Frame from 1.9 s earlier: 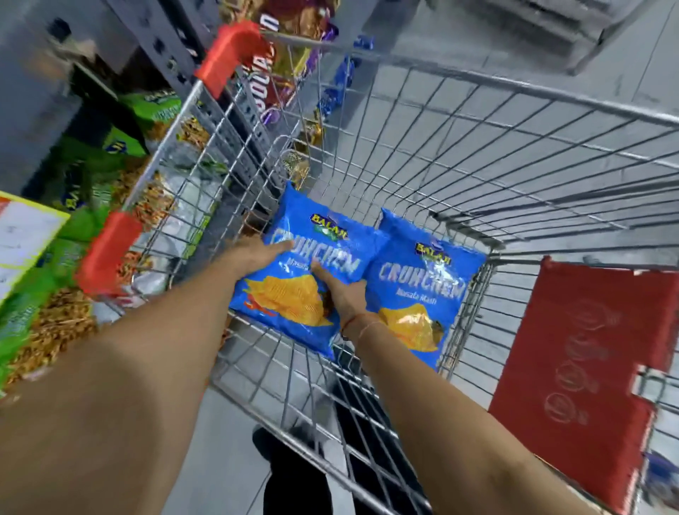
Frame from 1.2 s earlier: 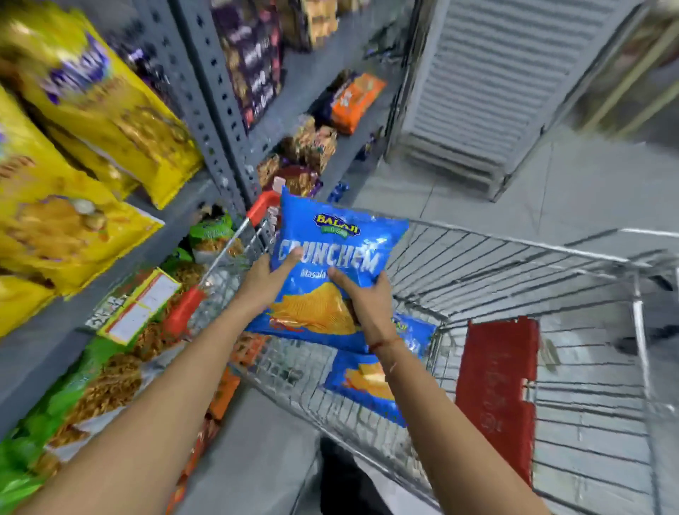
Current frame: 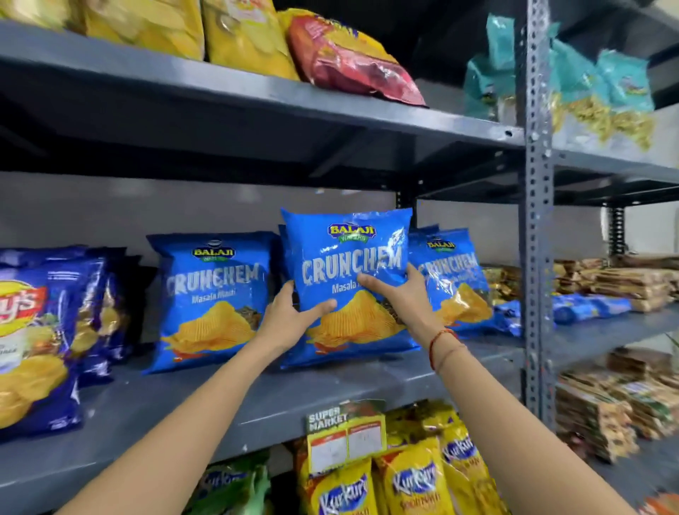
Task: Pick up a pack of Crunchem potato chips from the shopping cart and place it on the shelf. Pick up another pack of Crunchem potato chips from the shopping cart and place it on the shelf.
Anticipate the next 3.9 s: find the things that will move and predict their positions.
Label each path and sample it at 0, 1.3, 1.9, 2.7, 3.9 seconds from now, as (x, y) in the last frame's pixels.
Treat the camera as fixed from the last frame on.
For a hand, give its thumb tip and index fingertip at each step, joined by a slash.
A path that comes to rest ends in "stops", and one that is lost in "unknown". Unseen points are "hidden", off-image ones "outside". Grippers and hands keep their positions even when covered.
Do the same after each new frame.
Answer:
blue Balaji Crunchem chips bag: (349, 287) hidden hidden hidden (323, 302)
blue Balaji Crunchem chips bag: outside outside outside outside (450, 326)
left hand: (338, 302)/(311, 284) outside outside outside (431, 386)/(389, 336)
right hand: (358, 277)/(382, 261) outside outside outside (464, 342)/(479, 332)

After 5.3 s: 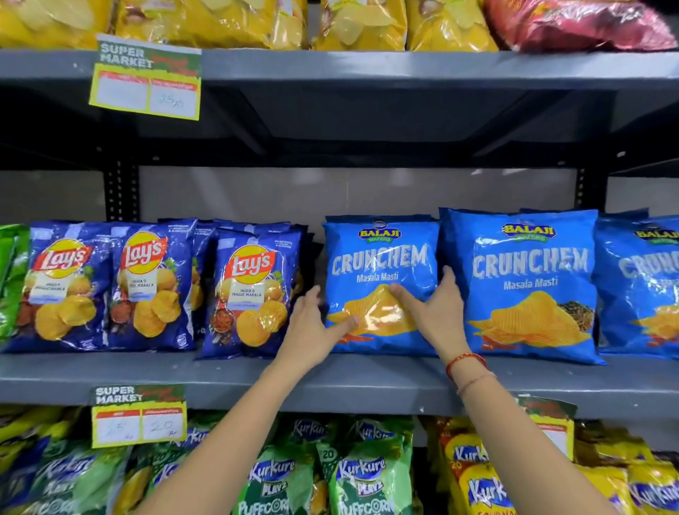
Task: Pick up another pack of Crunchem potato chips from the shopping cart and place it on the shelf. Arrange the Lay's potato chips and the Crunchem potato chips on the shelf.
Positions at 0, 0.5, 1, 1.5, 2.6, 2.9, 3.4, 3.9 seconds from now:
blue Balaji Crunchem chips bag: (380, 285) (385, 287) (385, 287) (385, 287) (380, 287) (382, 270) (381, 275) (383, 278)
left hand: (362, 317)/(324, 287) (238, 367)/(206, 366) (225, 381)/(208, 377) (225, 379)/(208, 376) (359, 262)/(325, 272) (363, 263)/(348, 258) (367, 265)/(323, 247) (495, 270)/(464, 246)
right hand: (391, 284)/(440, 266) (266, 307)/(296, 286) (240, 321)/(263, 296) (230, 322)/(266, 291) (401, 258)/(429, 263) (399, 259)/(413, 251) (402, 261)/(446, 243) (564, 255)/(601, 249)

